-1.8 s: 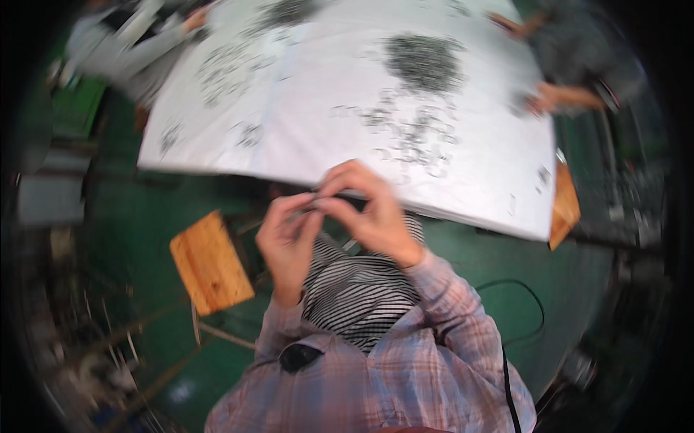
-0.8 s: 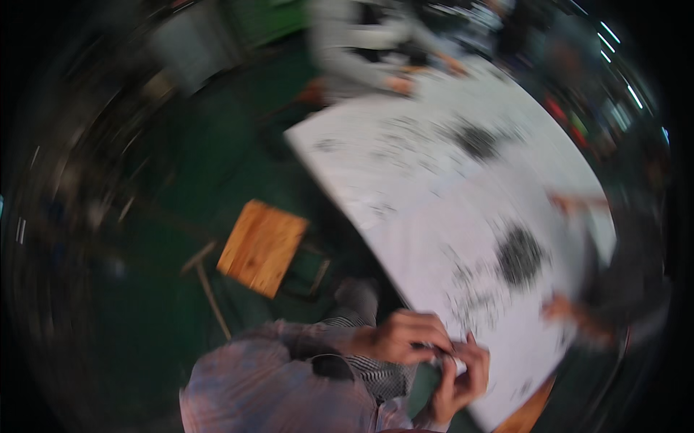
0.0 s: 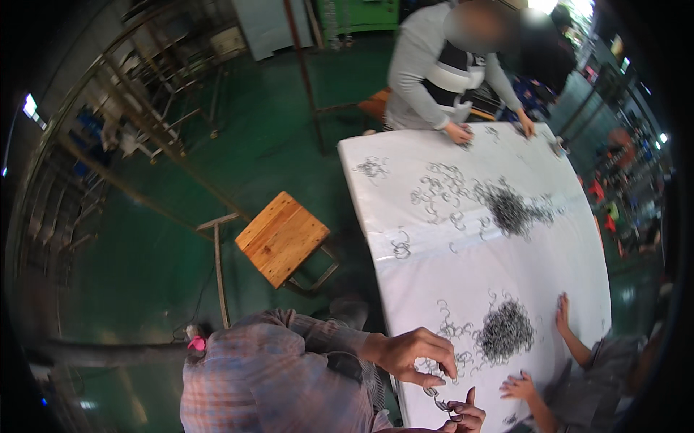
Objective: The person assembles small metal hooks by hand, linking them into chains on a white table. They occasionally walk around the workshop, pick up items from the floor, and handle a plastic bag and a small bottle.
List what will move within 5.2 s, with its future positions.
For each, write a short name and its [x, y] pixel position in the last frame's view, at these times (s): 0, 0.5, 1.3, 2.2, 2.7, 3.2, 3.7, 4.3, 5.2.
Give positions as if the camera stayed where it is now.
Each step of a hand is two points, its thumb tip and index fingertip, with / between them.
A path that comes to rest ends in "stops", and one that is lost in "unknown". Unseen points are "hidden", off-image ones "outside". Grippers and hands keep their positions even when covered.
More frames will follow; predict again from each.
chain of linked metal hooks: [437, 398] outside hidden outside hidden hidden hidden hidden hidden
left hand: [439, 383]/[452, 375] [451, 378]/[454, 381] outside [427, 420]/[442, 415] outside outside outside outside outside
right hand: [449, 422]/[455, 420] outside unknown

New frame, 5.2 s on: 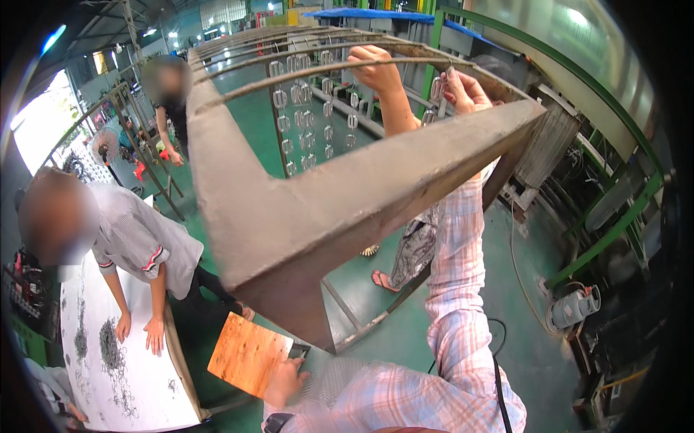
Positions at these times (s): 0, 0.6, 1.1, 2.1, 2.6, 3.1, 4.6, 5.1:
left hand: [308, 374]/[302, 361] [318, 375]/[312, 360] [340, 397]/[338, 396] outside outside outside [270, 429]/[270, 431] [222, 416]/[224, 411]
right hand: [448, 70]/[445, 70] [456, 107]/[457, 98] [458, 361]/[434, 353] outside outside outside [215, 389]/[213, 387] [216, 393]/[215, 392]

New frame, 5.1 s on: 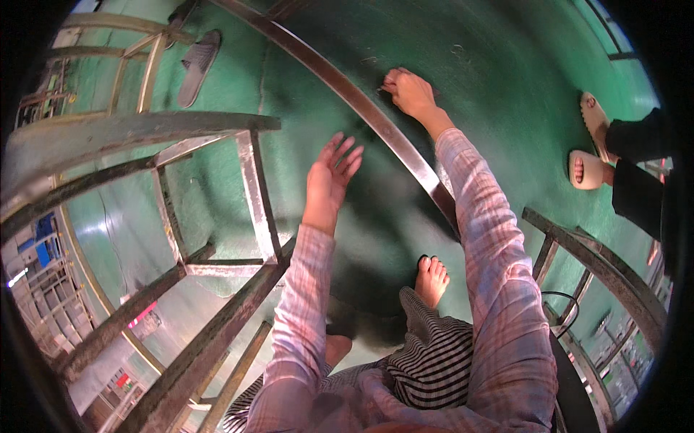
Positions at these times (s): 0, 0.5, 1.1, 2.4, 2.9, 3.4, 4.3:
small metal hook: [369, 60] [369, 60] [369, 60] [370, 60] [382, 71] hidden hidden
left hand: [329, 140]/[344, 136] [338, 86]/[340, 94] [357, 98]/[350, 106] [342, 118]/[354, 122] [351, 204]/[356, 220] [338, 215]/[347, 229] [437, 190]/[449, 202]
right hand: [389, 90]/[389, 86] [470, 46]/[468, 41] [446, 10]/outside [373, 62]/[375, 56] [389, 73]/[394, 70] [389, 74]/[393, 68] [353, 17]/[350, 16]

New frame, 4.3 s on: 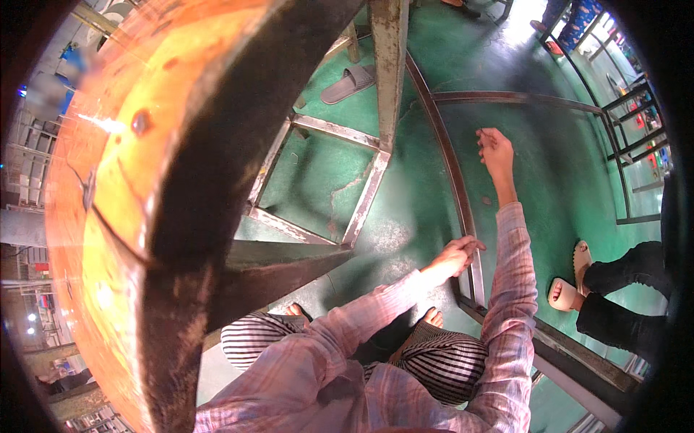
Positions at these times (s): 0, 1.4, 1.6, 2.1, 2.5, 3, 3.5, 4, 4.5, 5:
left hand: [476, 251]/[477, 263] [300, 205]/[294, 202] [290, 251]/[281, 250] [231, 413]/[222, 410] unknown
right hand: [479, 136]/[477, 134] [437, 200]/[435, 198] [414, 230]/[400, 212] outside unknown

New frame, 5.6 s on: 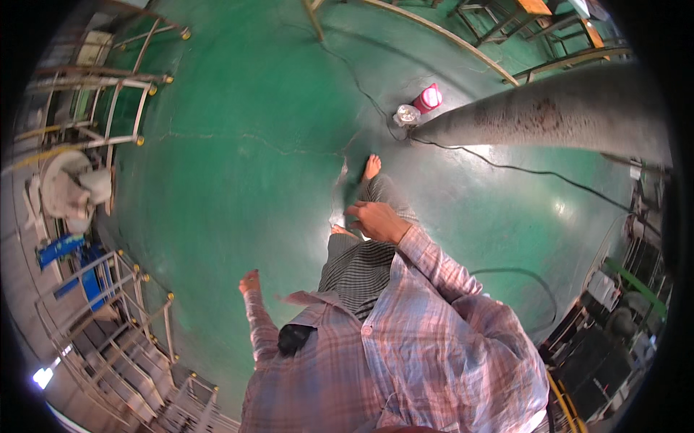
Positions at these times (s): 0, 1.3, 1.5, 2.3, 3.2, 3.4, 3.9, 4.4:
drink cup with yellow straw in clear plastic bag: [407, 115] [395, 94] [369, 79] [346, 60] [344, 76] [368, 79] [399, 105] [400, 106]
left hand: [260, 270]/[258, 270] [380, 86]/[383, 88] [365, 74]/[377, 77] [354, 60]/[344, 49] [337, 70]/[344, 68] [327, 65]/[328, 59] [306, 95]/[311, 92] [293, 113]/[294, 109]
right hand: [355, 225]/[350, 213] [389, 100]/[404, 87] [361, 80]/[368, 58] [345, 73]/[336, 57] [345, 79]/[344, 62] [359, 87]/[371, 69] [390, 111]/[409, 98] [368, 140]/[376, 133]

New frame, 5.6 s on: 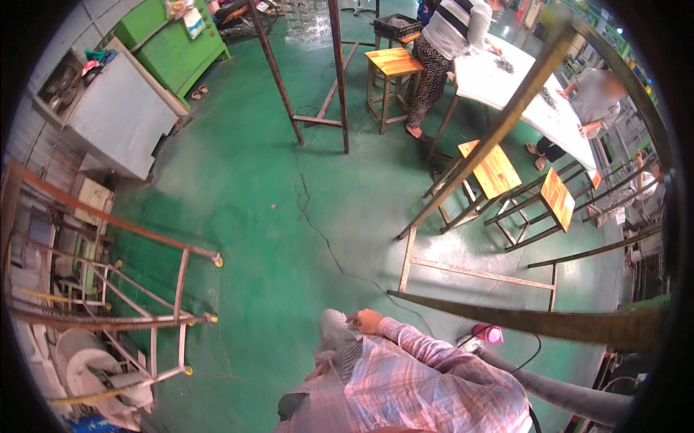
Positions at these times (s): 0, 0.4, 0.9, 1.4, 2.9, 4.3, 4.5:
left hand: [317, 369]/[317, 367] [288, 247]/[287, 255] [330, 143]/[323, 155] [353, 140]/[349, 142] [471, 98]/[460, 83] [467, 104]/[456, 84] [464, 100]/[454, 82]
right hand: [352, 327]/[351, 319] [352, 259]/[354, 255] [375, 202]/[378, 205] [405, 180]/[409, 188] [517, 108]/[523, 111] [541, 124]/[555, 127] [554, 136]/[567, 144]

